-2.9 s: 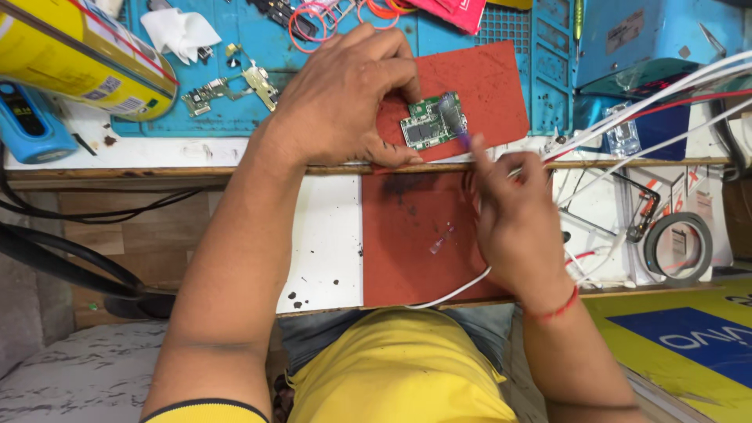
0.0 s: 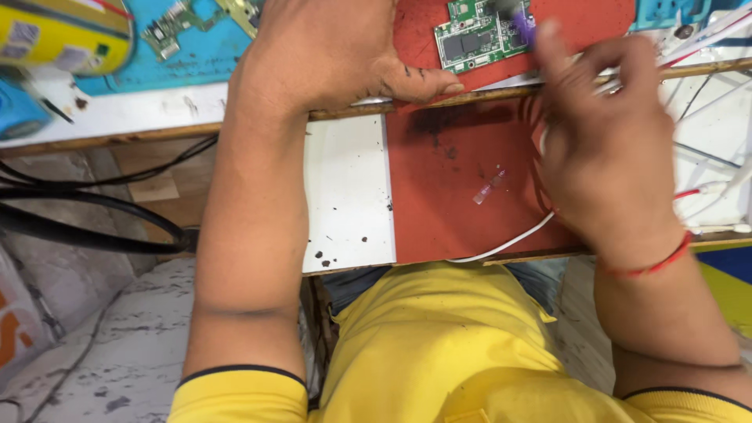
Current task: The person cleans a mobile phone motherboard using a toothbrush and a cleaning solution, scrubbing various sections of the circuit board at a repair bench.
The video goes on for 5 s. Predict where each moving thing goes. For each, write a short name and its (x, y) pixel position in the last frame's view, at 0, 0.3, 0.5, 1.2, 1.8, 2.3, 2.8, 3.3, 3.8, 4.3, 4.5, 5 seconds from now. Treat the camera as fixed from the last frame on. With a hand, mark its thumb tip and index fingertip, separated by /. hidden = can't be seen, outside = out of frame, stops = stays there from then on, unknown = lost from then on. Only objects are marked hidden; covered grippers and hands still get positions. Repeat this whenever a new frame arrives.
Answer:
purple toothbrush: (529, 33) (491, 70) (523, 53) (533, 16) (519, 20) (501, 18) (499, 56) (457, 82) (458, 73) (376, 31) (361, 88) (395, 26)
right hand: (538, 121)/(522, 58) (525, 135)/(505, 77) (539, 131)/(510, 72) (544, 114)/(529, 28) (524, 121)/(507, 41) (512, 118)/(493, 40) (526, 132)/(495, 60) (511, 134)/(477, 71) (509, 138)/(480, 72) (419, 118)/(416, 26) (427, 173)/(434, 108) (421, 252)/(392, 226)

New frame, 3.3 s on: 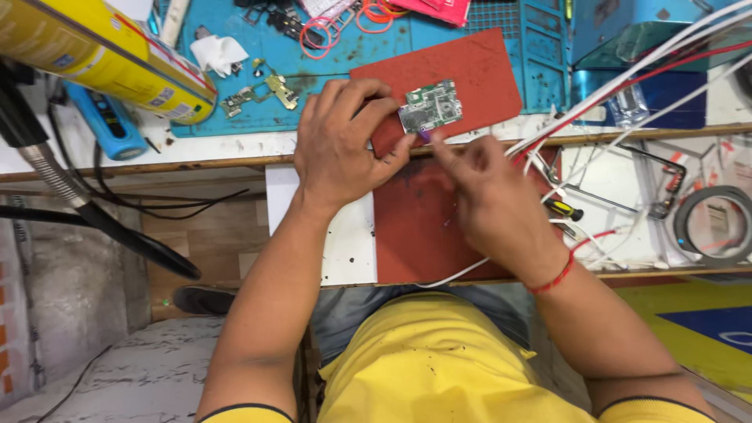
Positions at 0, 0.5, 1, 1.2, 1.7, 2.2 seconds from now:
purple toothbrush: (427, 139) (428, 133) (370, 101) (359, 137) (382, 102) (387, 113)
left hand: (407, 142)/(394, 106) (405, 132)/(392, 103) (381, 140)/(365, 132) (356, 161)/(359, 158) (370, 116)/(370, 104) (378, 132)/(379, 119)
right hand: (469, 176)/(440, 130) (469, 180)/(442, 132) (400, 161)/(396, 100) (406, 197)/(408, 145) (405, 273)/(380, 248) (402, 267)/(379, 246)

